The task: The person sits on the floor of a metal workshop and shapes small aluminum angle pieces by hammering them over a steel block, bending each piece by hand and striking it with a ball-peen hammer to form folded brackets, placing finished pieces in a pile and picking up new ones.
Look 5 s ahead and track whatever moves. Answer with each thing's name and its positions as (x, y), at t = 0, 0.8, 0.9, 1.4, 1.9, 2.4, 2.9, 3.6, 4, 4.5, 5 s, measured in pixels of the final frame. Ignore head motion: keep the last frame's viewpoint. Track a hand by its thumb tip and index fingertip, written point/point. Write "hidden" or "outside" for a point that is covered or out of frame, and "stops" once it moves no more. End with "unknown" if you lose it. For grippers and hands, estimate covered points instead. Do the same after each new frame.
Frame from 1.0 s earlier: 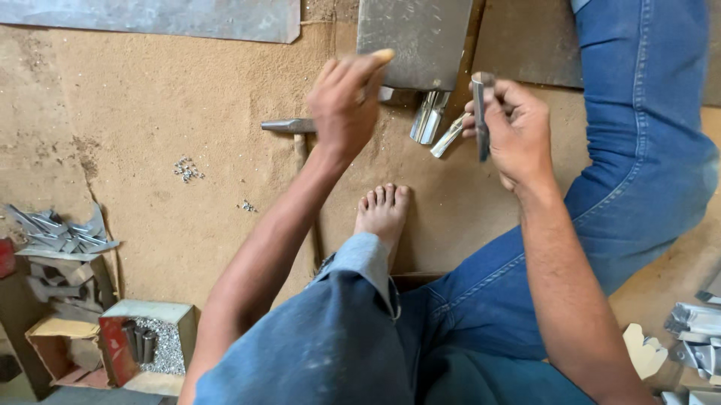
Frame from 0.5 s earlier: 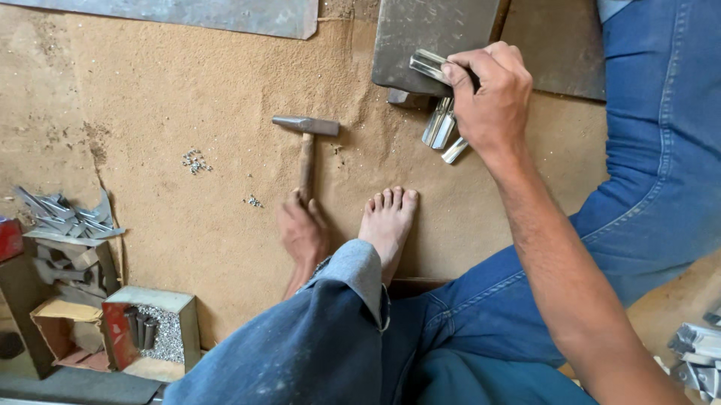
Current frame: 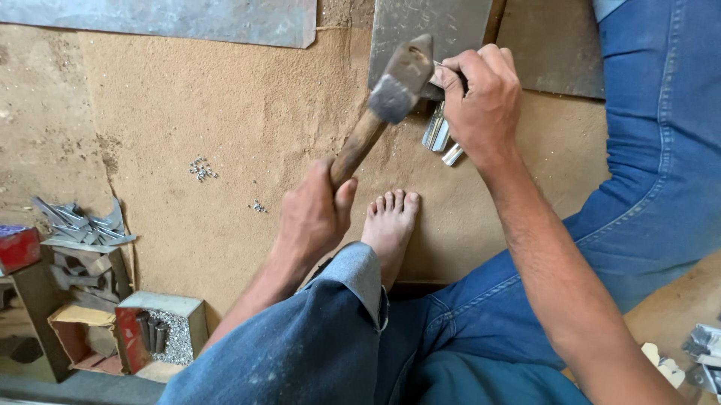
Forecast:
wooden-handled hammer: (366, 133) (362, 110) (361, 175) (309, 157) (309, 157) (309, 157) (306, 152) stops
dark steel punch: hidden hidden hidden (467, 51) (430, 76) (488, 97) (494, 102) (500, 107) (503, 106) (501, 108) hidden
shiny folded metal bracket: (444, 74) (430, 73) (430, 74) (433, 80) (438, 85) (477, 95) (442, 87) (486, 90) (488, 88) (486, 89) (453, 82)
left hand: (349, 178)/(332, 164) (344, 184)/(334, 164) (337, 168)/(328, 151) (301, 190)/(288, 180) (249, 170)/(241, 162) (412, 80)/(404, 51) (336, 170)/(301, 150) (408, 78)/(415, 58) (414, 62)/(408, 59) (402, 65)/(401, 61) (346, 123)/(326, 101)
right hand: (438, 68)/(448, 69) (437, 69)/(445, 70) (438, 71)/(445, 69) (456, 65)/(473, 60) (436, 89)/(450, 63) (474, 107)/(487, 83) (443, 100)/(452, 74) (483, 97)/(497, 78) (484, 97)/(500, 78) (482, 96)/(497, 77) (448, 92)/(461, 68)

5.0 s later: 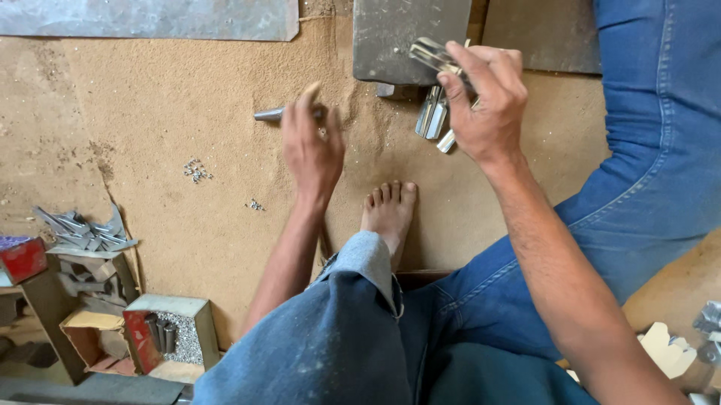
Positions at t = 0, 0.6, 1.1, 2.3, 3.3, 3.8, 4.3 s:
wooden-handled hammer: (302, 146) (312, 144) (360, 145) (296, 164) (296, 164) (296, 164) (292, 169)
dark steel punch: hidden hidden hidden hidden (455, 107) (495, 92) hidden
shiny folded metal bracket: (444, 62) (423, 60) hidden outside outside outside hidden
shiny folded metal bracket: (448, 139) (448, 139) (448, 139) (448, 139) hidden hidden (418, 47)
left hand: (338, 113)/(315, 92) (318, 193)/(307, 184) (349, 174)/(330, 153) (271, 195)/(262, 195) (267, 143)/(255, 132) (398, 59)/(386, 28) (307, 217)/(301, 215)
right hand: (440, 74)/(452, 47) (425, 73)/(433, 45) (429, 73)/(431, 53) outside (470, 118)/(466, 109) (493, 89)/(490, 79) (432, 42)/(433, 35)

